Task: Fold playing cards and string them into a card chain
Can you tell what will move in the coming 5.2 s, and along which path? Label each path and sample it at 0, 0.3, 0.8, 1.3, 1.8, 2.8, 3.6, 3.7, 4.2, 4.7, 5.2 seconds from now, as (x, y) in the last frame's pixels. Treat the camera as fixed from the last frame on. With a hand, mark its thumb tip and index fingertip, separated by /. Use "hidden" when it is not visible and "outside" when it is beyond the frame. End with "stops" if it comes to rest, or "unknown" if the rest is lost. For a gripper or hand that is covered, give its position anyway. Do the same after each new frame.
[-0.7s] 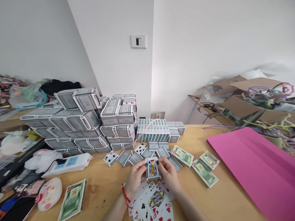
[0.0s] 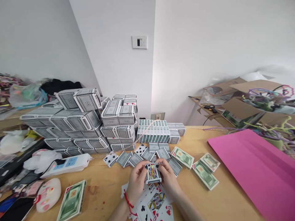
folded playing card pair: (153, 173) (151, 174) (150, 171) (149, 174) (148, 175) (151, 171) (154, 168) (155, 167) (156, 167) (153, 165) (152, 166)
left hand: (148, 168)/(151, 163) (146, 169)/(148, 171) (150, 170)/(150, 163) (150, 168)/(150, 170) (145, 164)/(146, 172) (147, 166)/(149, 162) (140, 167)/(142, 162) (146, 171)/(148, 170) (150, 175)/(148, 158) (149, 175)/(151, 160) (151, 173)/(152, 160)
right hand: (157, 166)/(157, 166) (158, 167)/(156, 167) (156, 165)/(153, 170) (155, 168)/(152, 172) (154, 167)/(152, 172) (155, 166)/(150, 166) (159, 163)/(153, 168) (159, 163)/(153, 167) (158, 165)/(156, 157) (154, 167)/(154, 158) (152, 169)/(152, 160)

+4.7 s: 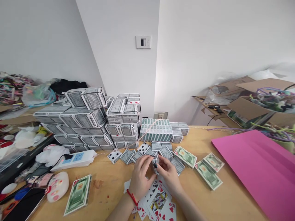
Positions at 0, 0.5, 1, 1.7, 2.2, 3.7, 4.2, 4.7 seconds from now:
folded playing card pair: (156, 163) (155, 164) (154, 165) (157, 166) (161, 163) (157, 167) (157, 170) (156, 167)
left hand: (151, 172)/(154, 158) (153, 171)/(155, 157) (154, 171)/(155, 158) (152, 174)/(155, 161) (152, 170)/(154, 158) (157, 179)/(157, 161) (155, 181)/(156, 161) (153, 178)/(155, 159)
right hand: (157, 165)/(157, 156) (155, 166)/(154, 158) (155, 168)/(151, 160) (154, 170)/(154, 165) (157, 169)/(159, 157) (162, 171)/(160, 155) (164, 168)/(159, 160) (162, 163)/(157, 157)

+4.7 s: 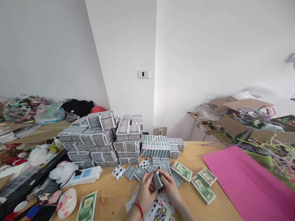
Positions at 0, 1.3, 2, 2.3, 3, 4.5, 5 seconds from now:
folded playing card pair: (157, 180) (158, 185) (156, 183) (158, 186) (156, 189) (158, 180) (158, 180)
queen playing card: (161, 214) (161, 214) (161, 214) (161, 214) (161, 214) (161, 214) (157, 205)
left hand: (155, 192)/(156, 173) (156, 196)/(160, 176) (155, 192)/(155, 174) (156, 195)/(158, 177) (153, 185)/(154, 182) (147, 192)/(143, 189) (147, 218)/(146, 195)
right hand: (162, 176)/(158, 171) (162, 179)/(162, 184) (161, 181)/(160, 186) (163, 179)/(162, 185) (158, 184)/(157, 189) (161, 189)/(163, 173) (165, 218)/(161, 195)

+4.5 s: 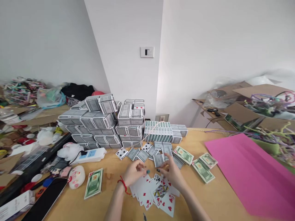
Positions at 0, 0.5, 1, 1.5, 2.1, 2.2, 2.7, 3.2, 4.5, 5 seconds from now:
queen playing card: (161, 190) (158, 182) (164, 162) (168, 156) (164, 162) (166, 166) (167, 162) stops
six of hearts card: (167, 203) (167, 203) (160, 180) (159, 163) (160, 163) (160, 164) (160, 164) stops
left hand: (148, 171)/(145, 168) (148, 191)/(148, 173) (158, 187)/(154, 170) (155, 161)/(153, 163) (156, 164)/(154, 160) (154, 163)/(154, 162) (155, 164)/(156, 163) (154, 163)/(157, 164) (157, 165)/(159, 167) (158, 166)/(161, 163)
right hand: (161, 169)/(164, 155) (164, 192)/(161, 174) (167, 163)/(168, 164) (172, 159)/(170, 156) (163, 165)/(161, 166) (163, 166)/(161, 166) (165, 163)/(162, 166) (166, 163)/(163, 167) (165, 165)/(166, 170) (164, 165)/(162, 167)

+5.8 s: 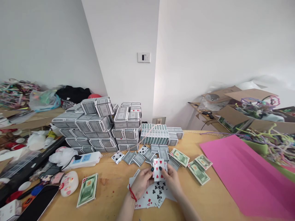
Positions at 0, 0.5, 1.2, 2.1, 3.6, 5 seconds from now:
queen playing card: (165, 166) (165, 168) (163, 168) (164, 168) (165, 167) (165, 145)
six of hearts card: (159, 169) (158, 170) (156, 171) (156, 171) (158, 169) (156, 148)
left hand: (154, 170)/(159, 172) (156, 168)/(157, 173) (152, 167)/(153, 177) (153, 167)/(154, 174) (153, 168)/(152, 177) (152, 147)/(152, 152)
right hand: (162, 168)/(160, 169) (161, 168)/(159, 170) (159, 170)/(158, 172) (158, 170)/(157, 170) (161, 168)/(159, 169) (163, 148)/(159, 149)

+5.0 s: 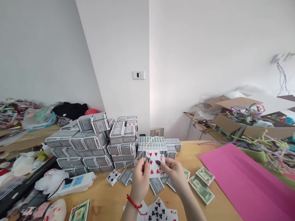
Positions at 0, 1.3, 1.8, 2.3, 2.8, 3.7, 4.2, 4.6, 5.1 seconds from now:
queen playing card: (162, 160) (163, 164) (163, 164) (165, 165) (157, 168) (151, 165) (157, 160) hidden hidden
six of hearts card: (154, 163) (154, 166) (154, 166) (157, 168) (149, 172) (144, 169) (153, 168) (156, 170) (155, 169)
left hand: (150, 162)/(150, 168) (148, 164)/(150, 166) (149, 164)/(150, 170) (152, 165)/(152, 172) (160, 169)/(155, 165) (148, 160)/(149, 160) (150, 165)/(151, 171) (151, 163)/(153, 159) (149, 163)/(151, 157)
right hand: (160, 163)/(157, 164) (162, 167)/(157, 174) (162, 170)/(155, 171) (161, 168)/(163, 175) (153, 173)/(158, 180) (153, 171)/(151, 176) (161, 164)/(157, 156) (163, 162)/(158, 159) (163, 161)/(159, 155)

